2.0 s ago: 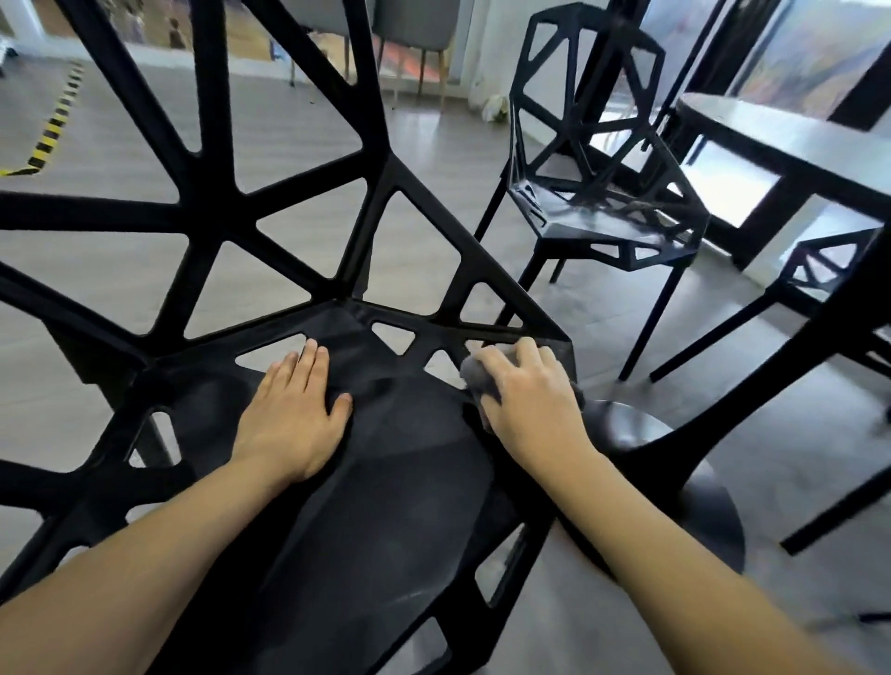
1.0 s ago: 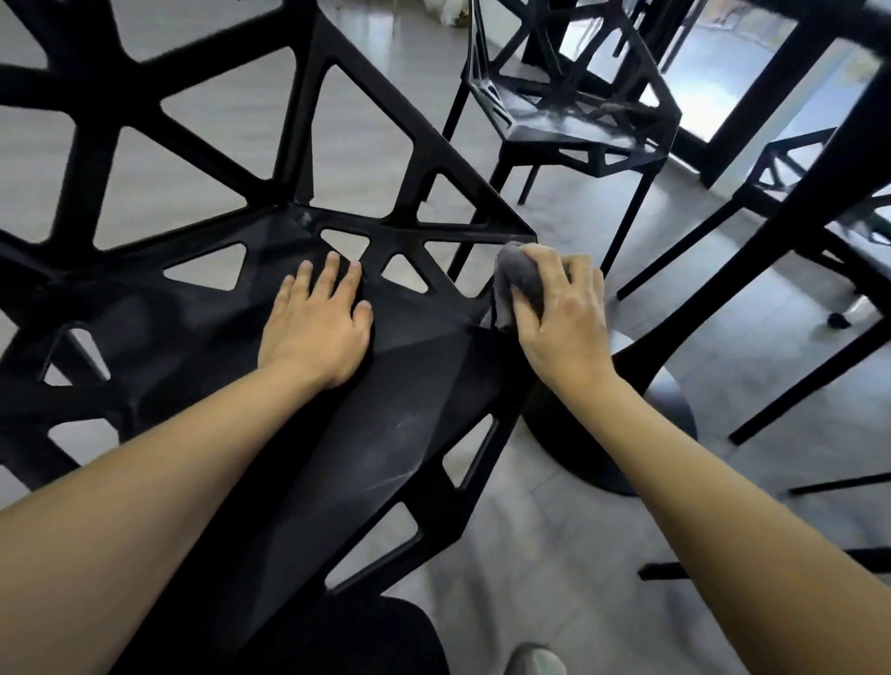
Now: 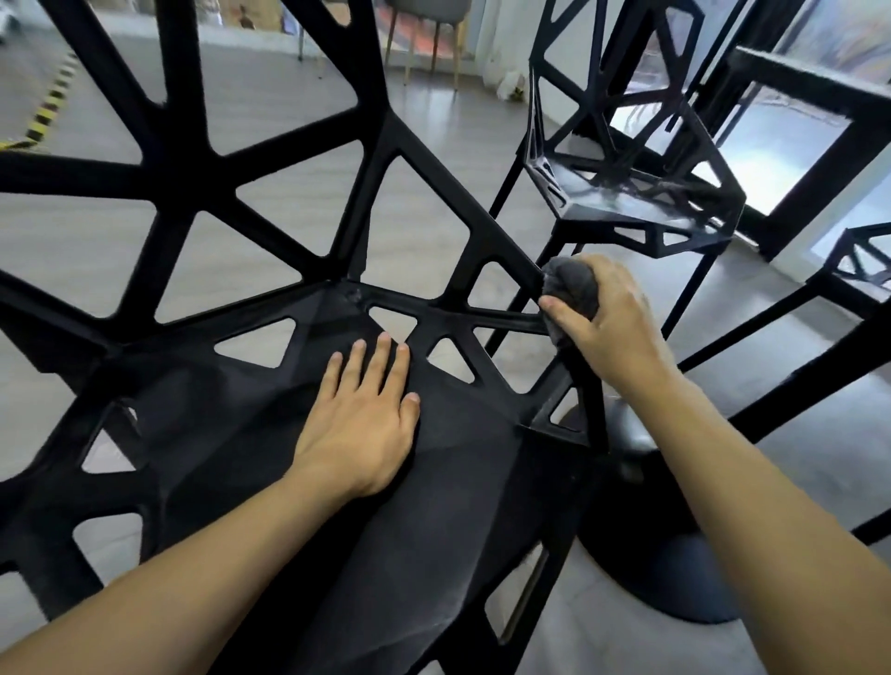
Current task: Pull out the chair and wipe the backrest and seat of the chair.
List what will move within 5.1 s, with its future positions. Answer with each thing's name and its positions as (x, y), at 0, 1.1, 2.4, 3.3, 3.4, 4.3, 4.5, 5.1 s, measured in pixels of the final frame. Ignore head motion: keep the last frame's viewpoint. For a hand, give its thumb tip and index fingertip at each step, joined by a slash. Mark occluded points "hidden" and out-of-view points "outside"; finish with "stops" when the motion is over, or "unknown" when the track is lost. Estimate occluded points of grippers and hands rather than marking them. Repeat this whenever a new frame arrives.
gray cleaning cloth: (568, 292) (485, 259) (288, 295) (188, 576) (117, 664) outside (505, 507) (568, 470)
black geometric lattice chair: (317, 334) (307, 338) (265, 363) (306, 357) (306, 369) (310, 407) (316, 405) (314, 398)
left hand: (410, 387)/(399, 334) (336, 387)/(318, 369) (288, 387)/(272, 373) (233, 386)/(258, 371) (241, 395)/(269, 377) (297, 626)/(306, 531) (290, 627)/(298, 543) (293, 628)/(296, 546)
right hand: (545, 303)/(563, 269) (491, 286)/(505, 236) (307, 298)/(295, 280) (182, 597)/(179, 531) outside/(127, 598) outside/(325, 660) (509, 543)/(523, 482) (564, 496)/(576, 440)

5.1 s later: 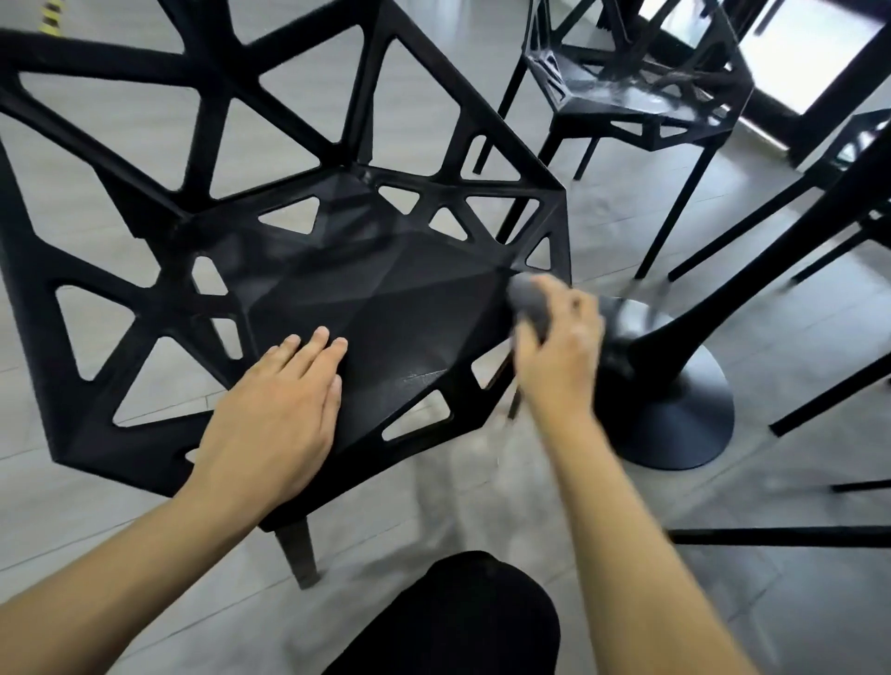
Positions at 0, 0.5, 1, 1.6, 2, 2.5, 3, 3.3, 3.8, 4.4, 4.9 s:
gray cleaning cloth: (529, 299) (399, 426) (486, 353) (466, 284) (413, 251) (325, 191) (345, 216) outside (193, 31) (167, 176) (167, 250)
black geometric lattice chair: (334, 237) (334, 243) (342, 240) (352, 222) (344, 218) (307, 216) (302, 212) (299, 201) (284, 205) (310, 195) (314, 197)
left hand: (331, 381)/(329, 349) (331, 382)/(330, 346) (350, 369)/(338, 351) (392, 363)/(389, 316) (396, 358)/(388, 315) (368, 364)/(361, 337) outside outside outside outside outside
right hand: (525, 318)/(536, 276) (395, 446)/(407, 407) (471, 374)/(488, 332) (478, 301)/(469, 273) (428, 260)/(414, 240) (335, 202)/(319, 181) (351, 226)/(338, 202) outside (223, 73)/(196, 19) (187, 206)/(167, 170) (180, 255)/(161, 250)

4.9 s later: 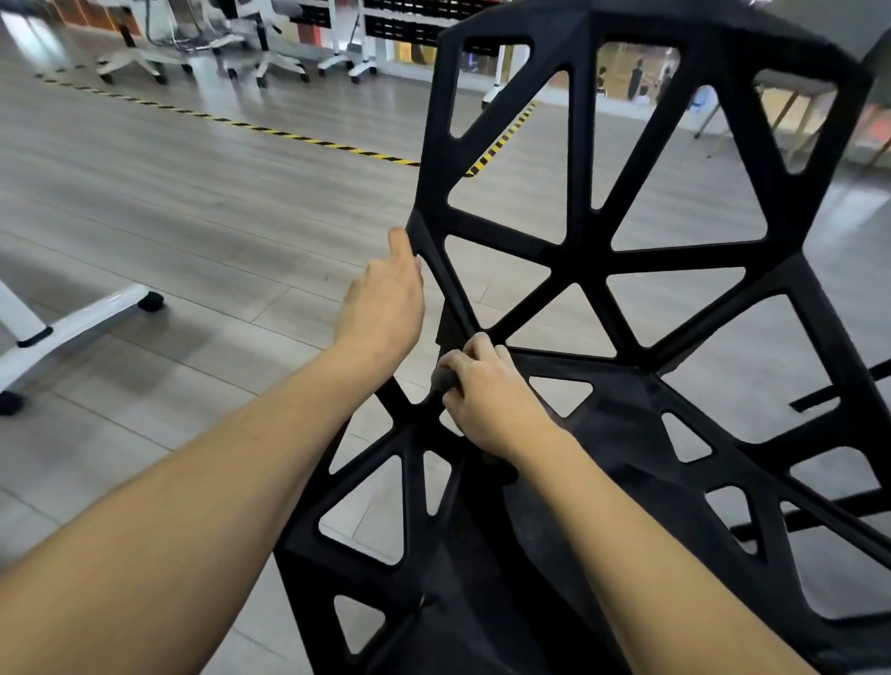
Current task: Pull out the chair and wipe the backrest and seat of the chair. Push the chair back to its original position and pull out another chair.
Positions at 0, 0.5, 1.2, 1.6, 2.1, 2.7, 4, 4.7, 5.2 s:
gray cleaning cloth: (445, 379) (416, 388) (492, 373) (623, 396) (666, 443) (547, 603) hidden outside outside
black geometric lattice chair: (592, 418) (588, 414) (583, 431) (556, 424) (569, 427) (569, 439) (561, 409) stops
left hand: (413, 254)/(398, 253) (410, 255)/(395, 242) (409, 256)/(395, 248) (408, 258)/(387, 250) (356, 403)/(360, 354) (328, 502)/(329, 414) unknown
right hand: (451, 388)/(442, 375) (402, 364)/(404, 363) (491, 401)/(484, 370) (624, 430)/(617, 403) (633, 476)/(637, 432) outside/(508, 598) unknown

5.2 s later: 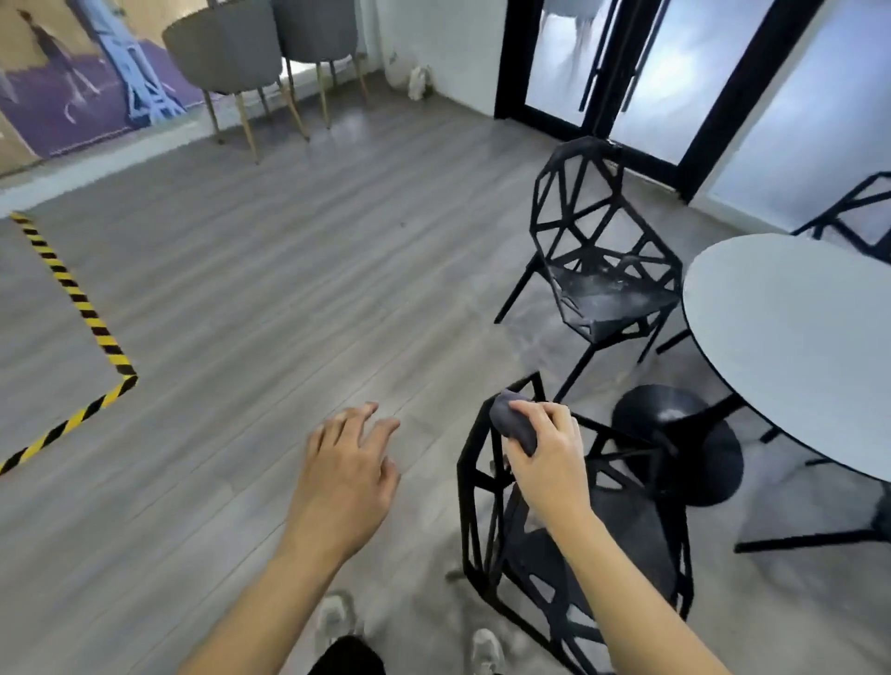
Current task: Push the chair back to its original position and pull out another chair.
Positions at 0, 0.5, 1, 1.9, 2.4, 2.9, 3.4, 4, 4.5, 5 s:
gray cleaning cloth: (511, 419) (510, 457) (474, 495) (478, 530) outside outside outside outside (650, 615) (552, 384)
black geometric lattice chair: (557, 536) (557, 536) (557, 536) (554, 527) (568, 582) (602, 613) (636, 595) (651, 602) (580, 486) (580, 486)
left hand: (386, 462)/(391, 427) (410, 389)/(431, 379) (439, 424)/(468, 421) (477, 439)/(502, 425) (472, 625)/(482, 569) outside/(524, 669) outside/(587, 656) outside (490, 559)/(516, 535) (443, 327)/(463, 313)
right hand: (512, 443)/(514, 409) (491, 474)/(518, 452) (443, 506)/(473, 490) (420, 554)/(465, 524) outside outside outside outside (617, 629)/(661, 596) (531, 396)/(558, 364)

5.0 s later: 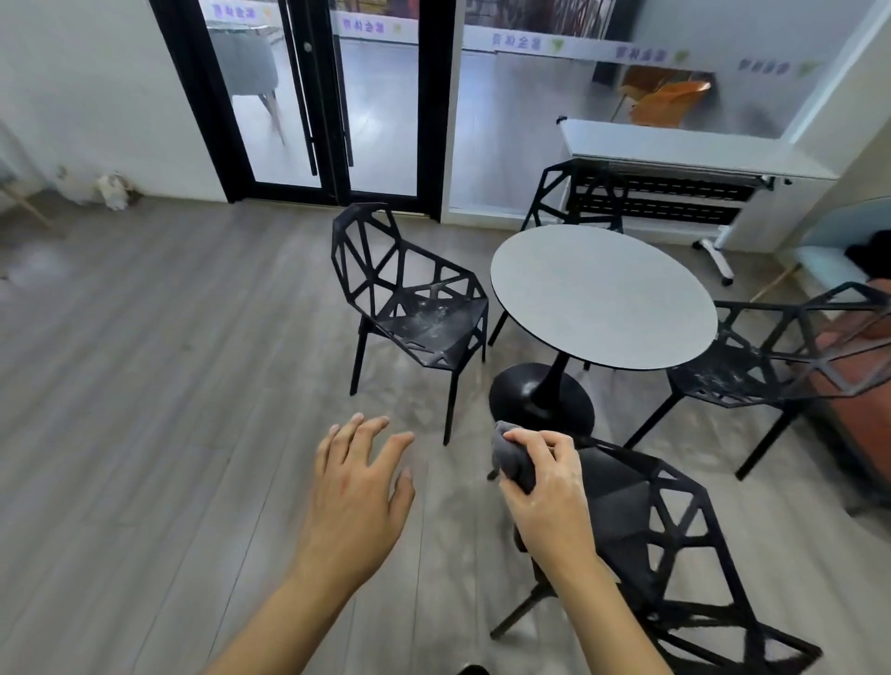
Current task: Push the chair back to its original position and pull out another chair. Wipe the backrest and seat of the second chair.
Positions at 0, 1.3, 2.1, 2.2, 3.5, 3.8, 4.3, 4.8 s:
gray cleaning cloth: (512, 455) (435, 231) (449, 265) (451, 270) (454, 318) (458, 334) (427, 296) (423, 204)
black geometric lattice chair: (411, 299) (411, 299) (403, 298) (403, 300) (391, 306) (398, 310) (396, 288) (395, 277)
left hand: (401, 472)/(404, 443) (376, 255)/(373, 247) (386, 328)/(384, 310) (386, 330)/(386, 311) (327, 302)/(325, 281) (333, 299)/(333, 280) (356, 256)/(355, 243) (358, 213)/(359, 221)
right hand: (500, 476)/(508, 435) (435, 242)/(430, 225) (447, 265)/(446, 260) (448, 268)/(447, 264) (454, 312)/(461, 309) (459, 327)/(464, 326) (428, 282)/(434, 293) (424, 201)/(430, 192)

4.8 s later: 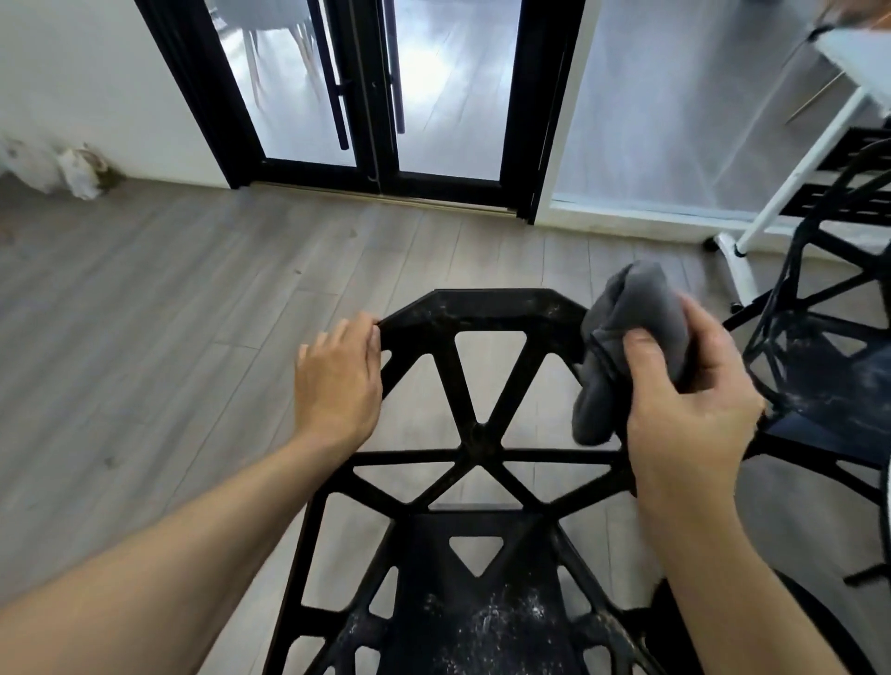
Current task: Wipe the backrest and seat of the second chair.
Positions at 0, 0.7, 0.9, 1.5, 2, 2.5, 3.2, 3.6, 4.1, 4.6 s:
gray cleaning cloth: (629, 341) (419, 294) (528, 295) (517, 283) (541, 287) (362, 326) (365, 327) (362, 391) (370, 430) (372, 401)
black geometric lattice chair: (477, 522) (438, 468) (446, 472) (439, 490) (437, 509) (445, 506) (451, 522) (446, 544) (460, 541) (461, 535)
left hand: (369, 328)/(373, 347) (362, 327)/(373, 345) (364, 329)/(378, 342) (363, 330)/(378, 345) (322, 372)/(339, 381) (301, 408)/(332, 373) (321, 422)/(344, 435) (319, 473)/(338, 467) (321, 473)/(343, 455) (321, 470)/(346, 453)
right hand: (641, 331)/(669, 291) (410, 320)/(403, 280) (543, 319)/(547, 272) (519, 287)/(532, 252) (545, 288)/(565, 258) (354, 360)/(342, 326) (357, 359)/(350, 327) (346, 420)/(343, 393) (367, 445)/(358, 422) (368, 421)/(373, 390)

